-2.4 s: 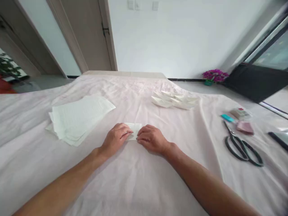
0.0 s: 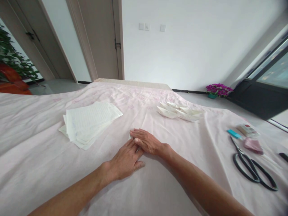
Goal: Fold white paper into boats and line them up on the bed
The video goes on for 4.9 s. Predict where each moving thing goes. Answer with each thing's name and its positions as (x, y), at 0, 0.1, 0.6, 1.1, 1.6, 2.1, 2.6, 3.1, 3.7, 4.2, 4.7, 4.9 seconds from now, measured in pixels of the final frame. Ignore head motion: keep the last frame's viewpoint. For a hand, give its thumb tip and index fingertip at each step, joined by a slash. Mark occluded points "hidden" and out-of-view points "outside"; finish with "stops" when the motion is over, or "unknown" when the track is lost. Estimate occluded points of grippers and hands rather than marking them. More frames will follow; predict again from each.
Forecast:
folded white paper: (135, 138) (133, 137) (140, 137) (142, 142) (141, 140) (140, 140) (139, 141) (138, 137) stops
left hand: (144, 165)/(146, 151) (144, 165)/(145, 152) (143, 165)/(148, 147) (141, 147)/(144, 137) (140, 144)/(140, 133) (132, 144)/(135, 133) (131, 148)/(134, 136) (129, 140)/(134, 138) (126, 135)/(127, 136) (125, 133)/(126, 134) (126, 134)/(126, 135) (127, 133)/(126, 135)
right hand: (136, 140)/(130, 134) (134, 139)/(128, 134) (147, 147)/(142, 133) (147, 146)/(143, 134) (147, 147)/(143, 134) (150, 150)/(146, 136) (150, 148)/(146, 136) (147, 140)/(145, 135) (145, 134)/(146, 136) (146, 131)/(147, 135) stops

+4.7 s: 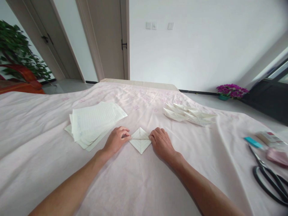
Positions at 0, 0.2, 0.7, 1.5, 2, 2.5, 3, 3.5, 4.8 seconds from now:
left hand: (130, 137)/(130, 138) (131, 136)/(130, 138) (133, 134)/(130, 137) (137, 133)/(131, 136) (136, 134)/(130, 137) (136, 133)/(131, 134) (137, 133)/(131, 134) (138, 140)/(145, 136) (137, 148)/(145, 139)
right hand: (151, 135)/(152, 139) (152, 136)/(152, 139) (149, 135)/(152, 139) (150, 134)/(153, 139) (151, 134)/(153, 139) (151, 135)/(152, 138) (151, 135)/(152, 139) (151, 134)/(152, 138) (151, 135)/(154, 128)

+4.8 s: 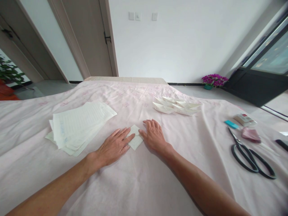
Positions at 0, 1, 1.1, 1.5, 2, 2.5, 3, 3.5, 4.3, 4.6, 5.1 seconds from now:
folded white paper: (135, 137) (135, 138) (134, 139) (132, 115) (139, 131) (137, 133) stops
left hand: (128, 145)/(136, 135) (136, 134)/(142, 128) (135, 136)/(140, 128) (129, 116)/(127, 116) (135, 131)/(135, 127) (132, 135)/(134, 137) (129, 136)/(128, 138) (126, 137)/(128, 135) (126, 134)/(125, 136) stops
right hand: (141, 131)/(144, 124) (147, 134)/(144, 127) (147, 134)/(144, 126) (154, 134)/(149, 121) (147, 129)/(144, 130) (143, 136)/(142, 136) (143, 135)/(144, 138) (145, 134)/(145, 136) (145, 133)/(146, 134) (146, 132)/(146, 134) (146, 131)/(144, 131)

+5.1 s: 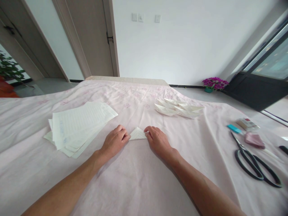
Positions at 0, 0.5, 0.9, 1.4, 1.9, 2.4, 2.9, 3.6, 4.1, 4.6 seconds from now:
folded white paper: (138, 134) (137, 134) (139, 134) (139, 133) (138, 134) (139, 135) (142, 134) (143, 134) (144, 130) (142, 128)
left hand: (127, 135)/(126, 139) (127, 135)/(126, 138) (133, 141)/(139, 138) (131, 144)/(140, 138) (122, 148)/(132, 140) (115, 150)/(126, 142) (140, 149)/(140, 136) (136, 141)/(140, 134) (138, 135)/(140, 132) (137, 135)/(140, 132)
right hand: (148, 133)/(145, 133) (148, 134)/(144, 133) (148, 133)/(144, 132) (141, 136)/(144, 129) (149, 135)/(149, 126) (152, 134)/(149, 126) (152, 134)/(149, 126) (157, 137)/(150, 129) (151, 130)/(147, 129) (144, 131)/(146, 118)

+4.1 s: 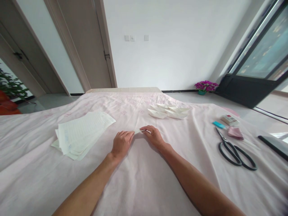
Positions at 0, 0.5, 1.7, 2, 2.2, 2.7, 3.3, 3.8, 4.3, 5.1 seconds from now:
folded white paper: (138, 131) (135, 129) (137, 139) (137, 139) (137, 139) (137, 139) (137, 138) (137, 138) (140, 135) (143, 132)
left hand: (133, 136)/(135, 134) (131, 135)/(134, 133) (129, 138)/(133, 136) (129, 141)/(133, 141) (130, 142)/(134, 142) (131, 143)/(136, 140) (130, 144)/(136, 141) (133, 139)/(136, 139) (141, 135)/(139, 138) (143, 136)/(143, 143)
right hand: (144, 131)/(140, 131) (137, 132)/(139, 121) (144, 138)/(139, 135) (143, 139)/(138, 137) (142, 139)/(138, 137) (141, 143)/(137, 139) (139, 147)/(139, 146) (138, 144)/(138, 139) (143, 130)/(144, 136) (146, 124)/(148, 132)

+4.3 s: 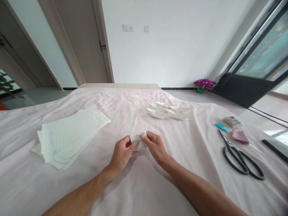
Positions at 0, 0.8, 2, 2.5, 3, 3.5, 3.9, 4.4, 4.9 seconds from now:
folded white paper: (138, 140) (142, 137) (138, 135) (135, 135) (136, 133) (134, 135) stops
left hand: (139, 141)/(137, 144) (142, 142)/(141, 150) (137, 136)/(136, 141) (130, 131)/(127, 143) (132, 135)/(132, 141) (130, 136)/(132, 133) (131, 136)/(132, 132) (126, 135)/(132, 131) (128, 134)/(132, 130)
right hand: (142, 135)/(143, 142) (146, 128)/(148, 136) (143, 129)/(143, 135) (139, 134)/(141, 138) (140, 133)/(144, 136) (138, 135)/(136, 133) (136, 136)/(132, 132) (138, 134)/(133, 132) (136, 133)/(132, 132)

